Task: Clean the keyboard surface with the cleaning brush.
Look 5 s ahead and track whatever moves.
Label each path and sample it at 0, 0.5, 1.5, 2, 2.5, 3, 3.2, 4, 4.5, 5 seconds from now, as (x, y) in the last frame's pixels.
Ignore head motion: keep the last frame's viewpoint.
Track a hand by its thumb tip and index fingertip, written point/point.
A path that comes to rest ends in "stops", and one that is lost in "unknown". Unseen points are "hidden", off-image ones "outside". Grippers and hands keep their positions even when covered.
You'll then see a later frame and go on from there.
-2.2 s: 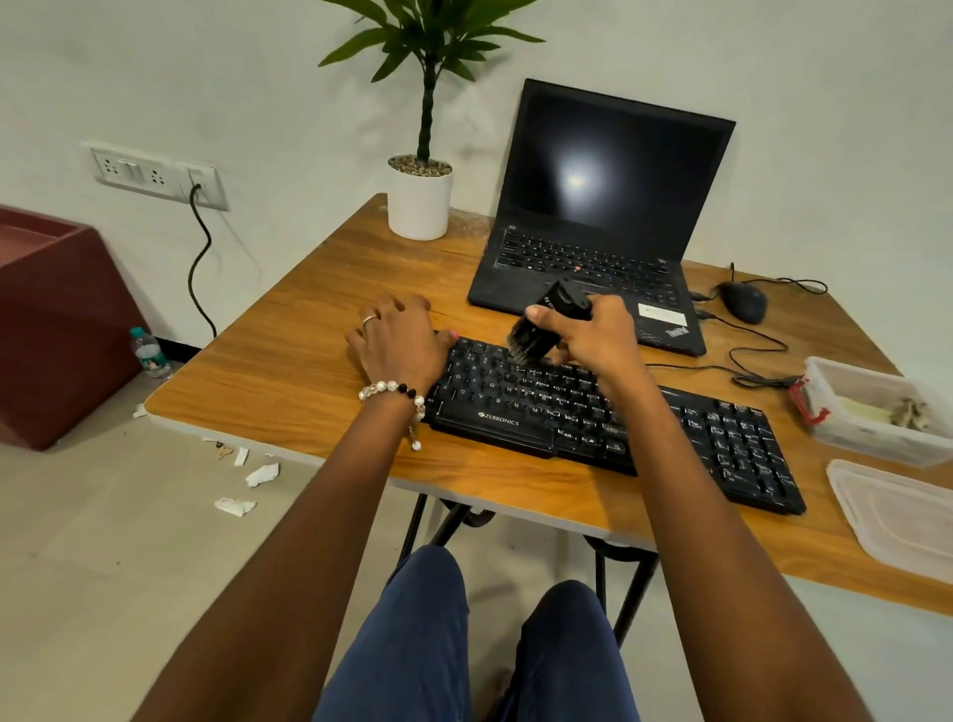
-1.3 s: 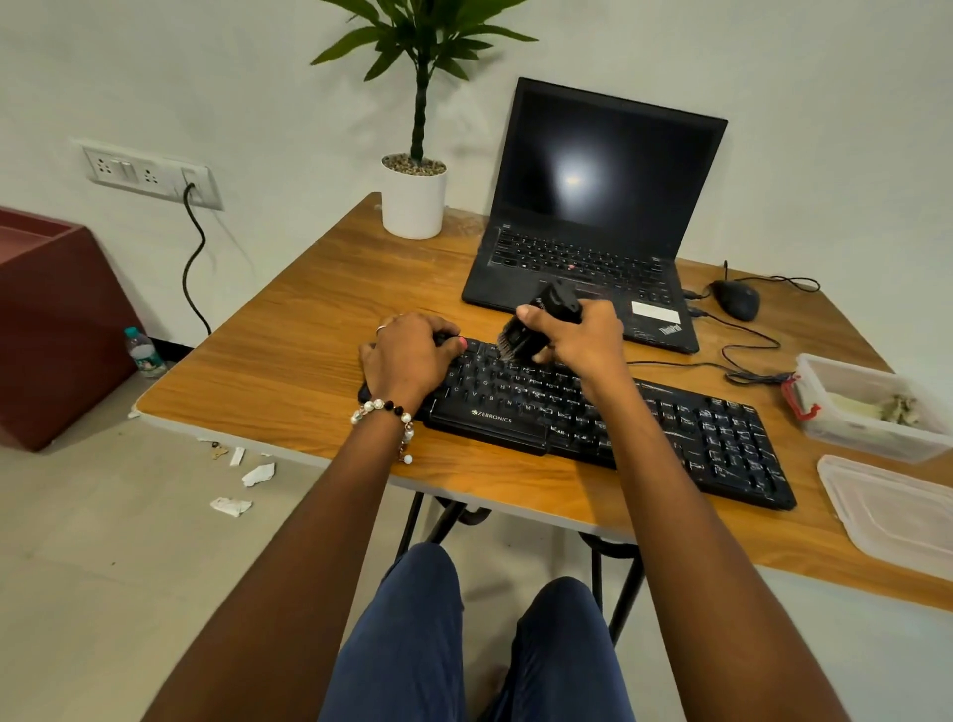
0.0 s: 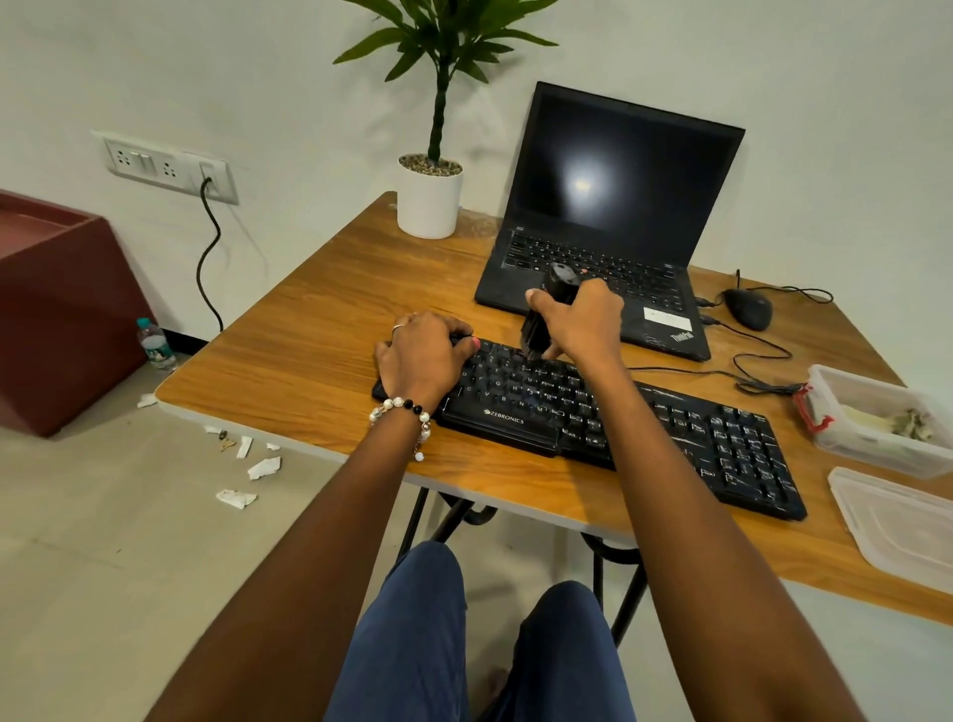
black cleaning brush: (548, 311) (565, 327) (539, 315) (532, 318) (554, 330) (568, 332) (575, 340) (559, 334) (554, 335) (539, 330)
right hand: (531, 293)/(554, 310) (551, 302)/(573, 317) (522, 292)/(539, 311) (507, 313)/(528, 318) (540, 328)/(548, 326) (551, 315)/(572, 332) (562, 317)/(584, 326) (544, 318)/(566, 333) (539, 321)/(563, 329) (524, 314)/(546, 326)

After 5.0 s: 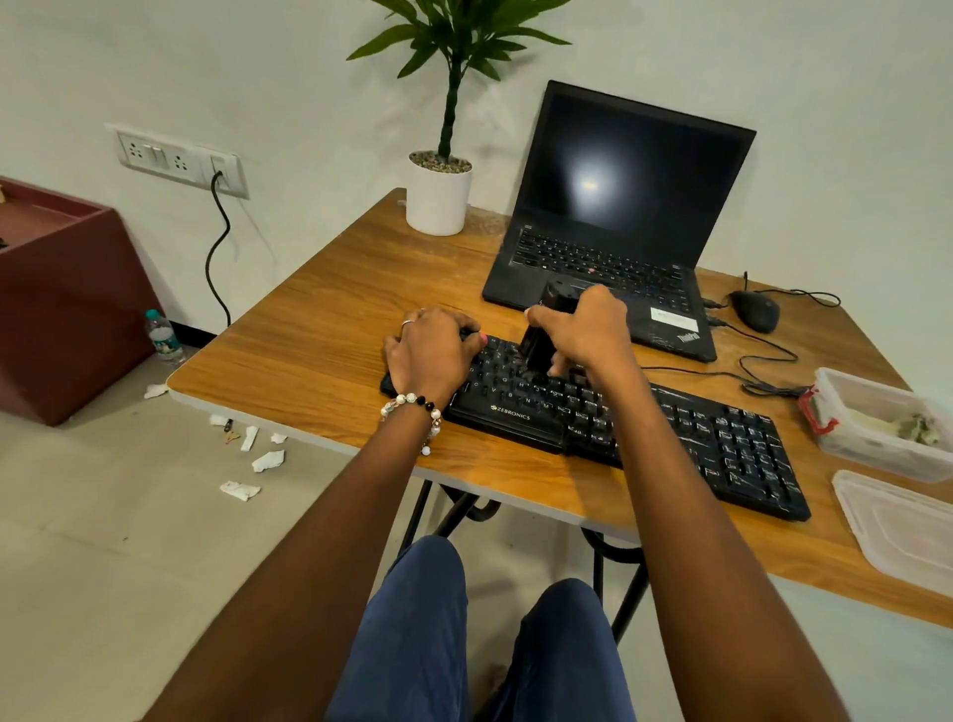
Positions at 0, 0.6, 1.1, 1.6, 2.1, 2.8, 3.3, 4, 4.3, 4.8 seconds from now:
black cleaning brush: (546, 327) (540, 326) (535, 326) (521, 324) (542, 328) (591, 342) (575, 347) (562, 319) (537, 334) (532, 338)
right hand: (531, 311)/(554, 323) (523, 301)/(545, 311) (516, 305)/(541, 313) (502, 311)/(517, 322) (527, 321)/(536, 327) (567, 335)/(586, 337) (551, 348)/(571, 344) (545, 299)/(565, 314) (517, 314)/(539, 337) (518, 317)/(538, 341)

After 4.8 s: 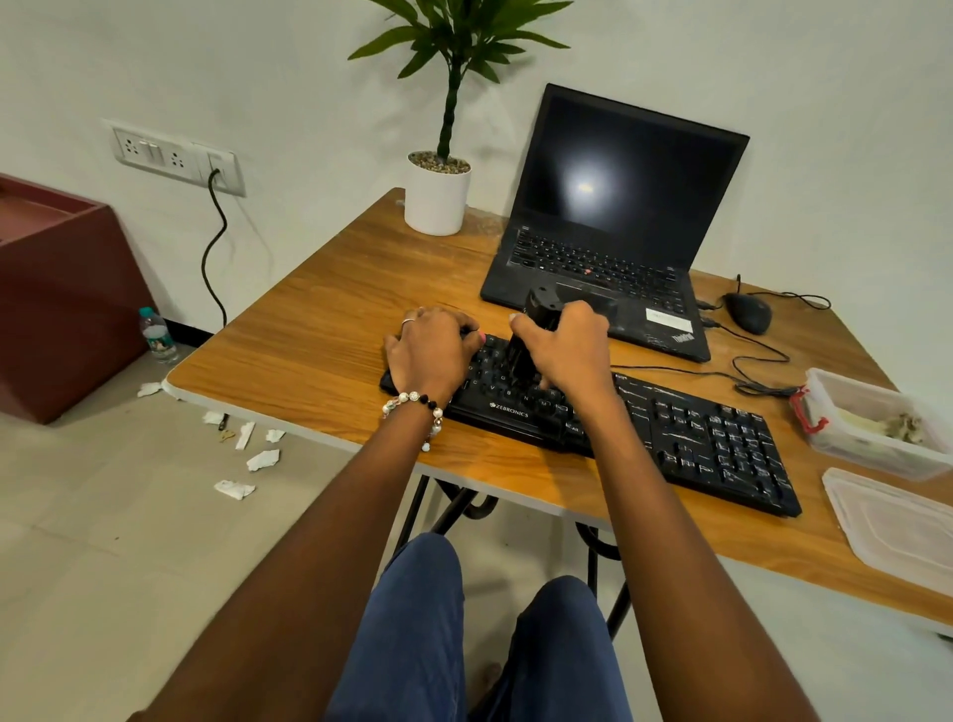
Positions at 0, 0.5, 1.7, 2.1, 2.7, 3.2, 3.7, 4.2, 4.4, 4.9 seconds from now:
black cleaning brush: (530, 336) (538, 335) (562, 335) (567, 348) (583, 331) (587, 346) (582, 331) (588, 336) (585, 349) (558, 357)
right hand: (517, 316)/(536, 339) (522, 316)/(539, 334) (552, 303)/(570, 320) (550, 323)/(568, 334) (569, 304)/(591, 320) (571, 321)/(590, 333) (567, 304)/(583, 323) (574, 310)/(591, 331) (567, 329)/(584, 350) (535, 344)/(554, 362)

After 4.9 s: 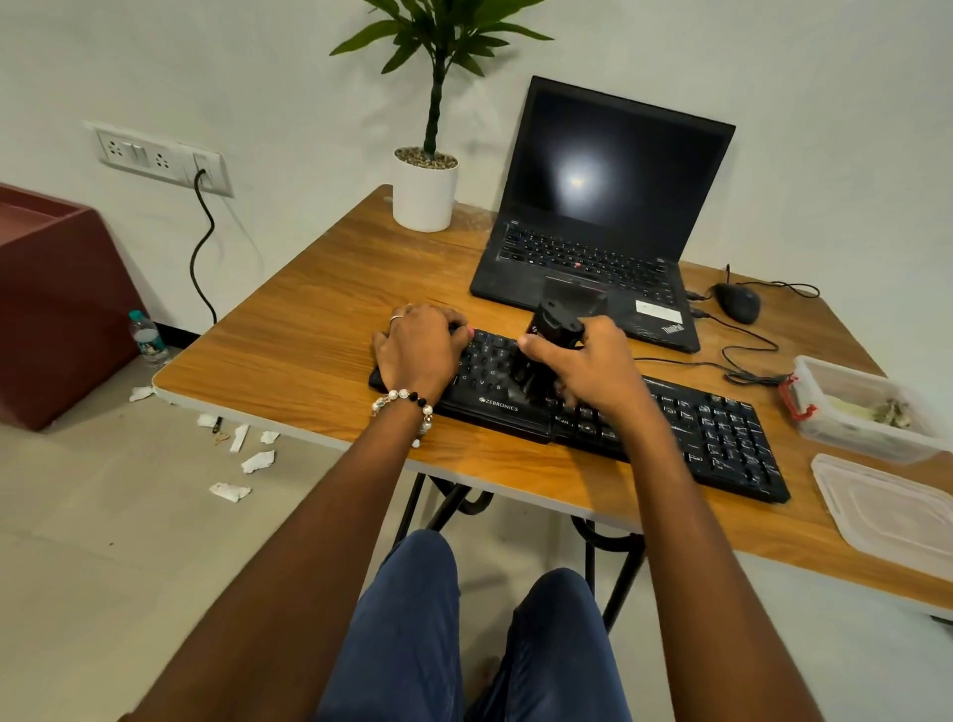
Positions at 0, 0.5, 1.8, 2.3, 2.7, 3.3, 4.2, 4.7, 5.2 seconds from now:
black cleaning brush: (546, 350) (568, 364) (579, 354) (583, 360) (598, 353) (616, 369) (617, 376) (589, 375) (588, 379)
left hand: (470, 323)/(464, 319) (472, 325)/(465, 320) (513, 343)/(495, 334) stops
right hand: (523, 337)/(543, 355) (551, 362)/(566, 367) (561, 332)/(571, 366) (565, 338)/(578, 365) (575, 341)/(588, 368) (602, 338)/(613, 356) (593, 357)/(618, 374) (567, 357)/(590, 383) (565, 362)/(587, 392)

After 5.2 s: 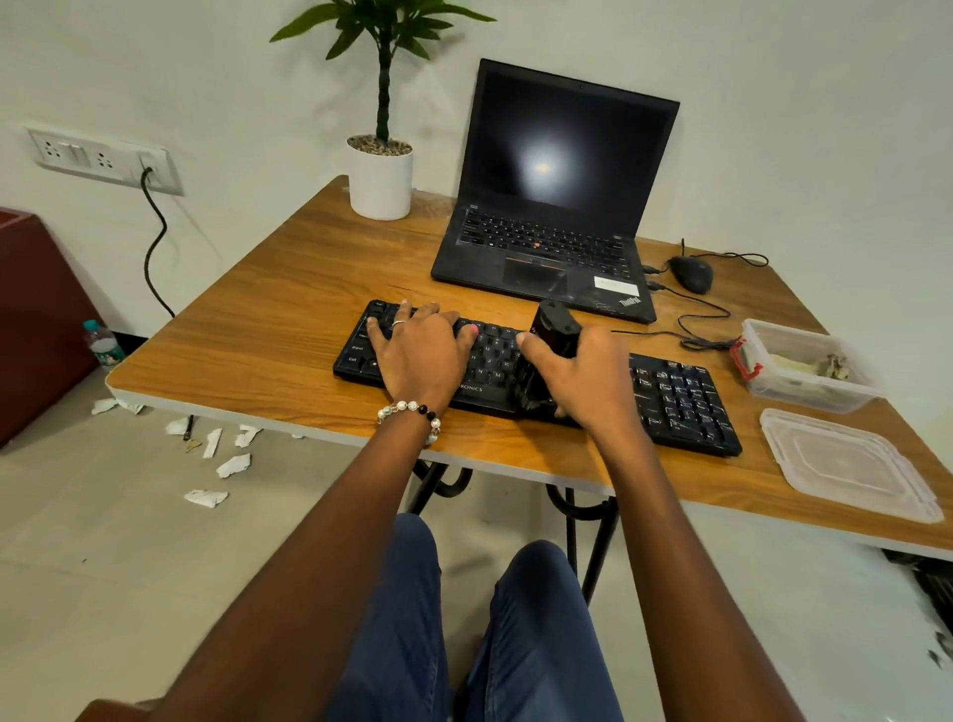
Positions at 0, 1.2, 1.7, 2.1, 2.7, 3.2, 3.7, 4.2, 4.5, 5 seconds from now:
black cleaning brush: (543, 350) (545, 328) (551, 311) (569, 318) (540, 308) (531, 329) (531, 344) (587, 313) (561, 307) (573, 295)
left hand: (472, 323)/(455, 314) (473, 324)/(465, 311) (472, 322)/(463, 311) (472, 322)/(462, 309) (473, 321)/(463, 309) (473, 322)/(463, 309) (473, 322)/(463, 310) (498, 324)/(484, 317) stops
right hand: (520, 334)/(543, 362) (525, 315)/(542, 332) (534, 289)/(549, 308) (554, 295)/(569, 308) (523, 286)/(543, 298) (513, 302)/(531, 319) (512, 317)/(531, 328) (566, 300)/(585, 303) (543, 300)/(556, 302) (553, 293)/(568, 291)

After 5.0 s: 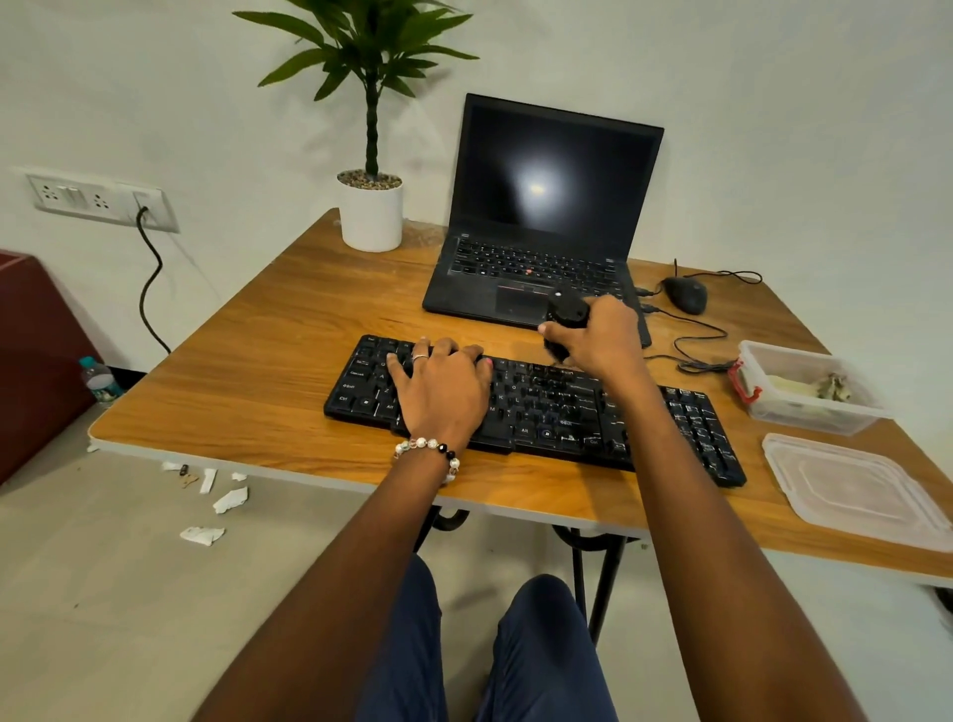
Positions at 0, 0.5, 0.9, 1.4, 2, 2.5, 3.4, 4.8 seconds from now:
black cleaning brush: (564, 325) (572, 332) (588, 335) (561, 328) (561, 315) (564, 329) (584, 339) (576, 364)
right hand: (544, 323)/(560, 320) (555, 323)/(570, 324) (568, 326)/(589, 329) (541, 321)/(561, 323) (546, 297)/(565, 309) (551, 311)/(569, 324) (568, 318)/(589, 329) (561, 338)/(574, 345)

